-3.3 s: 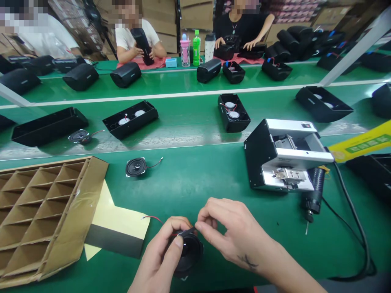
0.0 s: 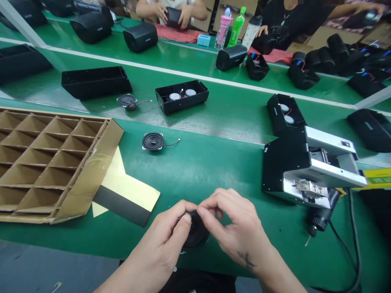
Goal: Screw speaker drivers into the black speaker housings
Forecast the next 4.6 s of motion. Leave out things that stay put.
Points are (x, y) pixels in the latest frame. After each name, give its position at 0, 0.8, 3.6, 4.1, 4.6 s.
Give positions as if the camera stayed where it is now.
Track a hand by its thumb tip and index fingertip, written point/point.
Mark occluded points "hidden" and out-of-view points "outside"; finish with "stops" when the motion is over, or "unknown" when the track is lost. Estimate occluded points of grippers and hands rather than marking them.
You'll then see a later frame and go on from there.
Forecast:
round speaker driver with red wire: (194, 230) (200, 232) hidden hidden (268, 184)
black speaker housing: (97, 83) (97, 83) (176, 146) (202, 182) (198, 183)
left hand: (193, 212)/(207, 210) (201, 228)/(212, 221) (151, 160)/(165, 164) (171, 175)/(184, 169) (158, 154)/(157, 146)
right hand: (201, 208)/(202, 217) (215, 224)/(212, 230) unknown

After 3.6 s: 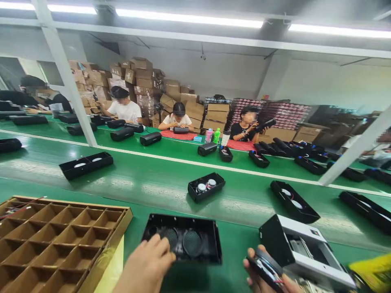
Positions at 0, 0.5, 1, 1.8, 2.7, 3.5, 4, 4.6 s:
round speaker driver with red wire: hidden hidden (266, 291) (226, 281) (218, 287) (217, 289) stops
round speaker driver with red wire: (159, 231) (159, 231) (159, 236) (186, 280) (194, 285) stops
black speaker housing: (182, 239) (207, 287) (202, 290) stops
left hand: (159, 257)/(170, 262) (174, 277)/(188, 268) (161, 244)/(161, 233) (180, 286)/(185, 262) (183, 292)/(196, 274) (189, 284)/(196, 277) (188, 285)/(194, 280) (187, 290)/(195, 278)

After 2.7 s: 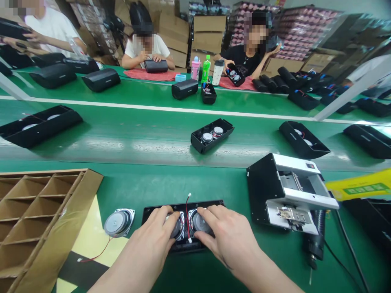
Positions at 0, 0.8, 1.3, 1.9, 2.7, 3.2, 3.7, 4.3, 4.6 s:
round speaker driver with red wire: (200, 222) (200, 222) (201, 223) (201, 223) (235, 248) stops
black speaker housing: (185, 227) (185, 227) (185, 227) (185, 227) (187, 224) (185, 225) (224, 257) stops
black electric screwdriver with yellow ties: (316, 233) (316, 233) (316, 233) (316, 233) (316, 233) (336, 233) hidden hidden hidden
left hand: (165, 232)/(178, 216) (169, 227)/(177, 220) (169, 228)/(176, 221) (169, 231)/(177, 220) (182, 245)/(190, 222) (185, 234)/(203, 219) (202, 255)/(232, 246) (222, 260)/(247, 250) (219, 261)/(245, 249)
right hand: (200, 231)/(198, 212) (207, 231)/(198, 213) stops

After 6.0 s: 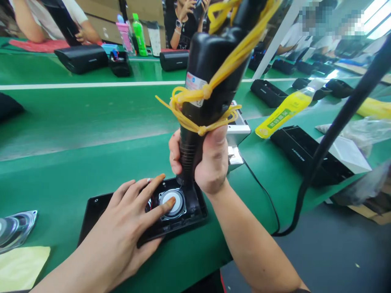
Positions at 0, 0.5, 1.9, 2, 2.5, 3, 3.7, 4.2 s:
black electric screwdriver with yellow ties: (203, 106) (180, 112) hidden hidden hidden hidden hidden (76, 147)
left hand: (155, 224)/(176, 203) (153, 224)/(174, 204) (140, 226)/(166, 205) (135, 228)/(164, 207) (139, 240)/(163, 212) (144, 244)/(164, 209) stops
right hand: (221, 125)/(183, 137) (190, 133)/(167, 148) unknown

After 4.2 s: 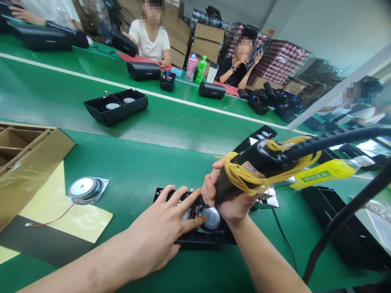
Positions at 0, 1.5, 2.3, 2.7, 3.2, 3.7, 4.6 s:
black electric screwdriver with yellow ties: (243, 171) outside (360, 162) (307, 152) (270, 156) (240, 156) (227, 157)
left hand: (183, 247)/(206, 219) (193, 227)/(205, 211) (172, 222)/(184, 207) (173, 221)/(185, 207) (175, 222)/(186, 206) (185, 221)/(187, 205) (181, 220)/(184, 205)
right hand: (268, 187)/(217, 171) outside/(356, 159) unknown

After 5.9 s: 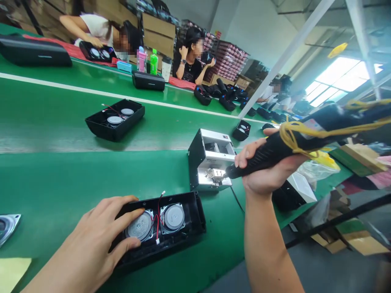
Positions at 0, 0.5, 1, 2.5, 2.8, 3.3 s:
black electric screwdriver with yellow ties: (284, 146) (287, 157) (166, 164) (98, 168) (101, 172) (226, 142)
left hand: (136, 231)/(141, 214) (127, 230)/(126, 199) (135, 235)/(127, 201) (137, 234)/(125, 212) (135, 235)/(126, 208) (126, 229)/(123, 207)
right hand: (314, 150)/(261, 140) (341, 168)/(270, 141) unknown

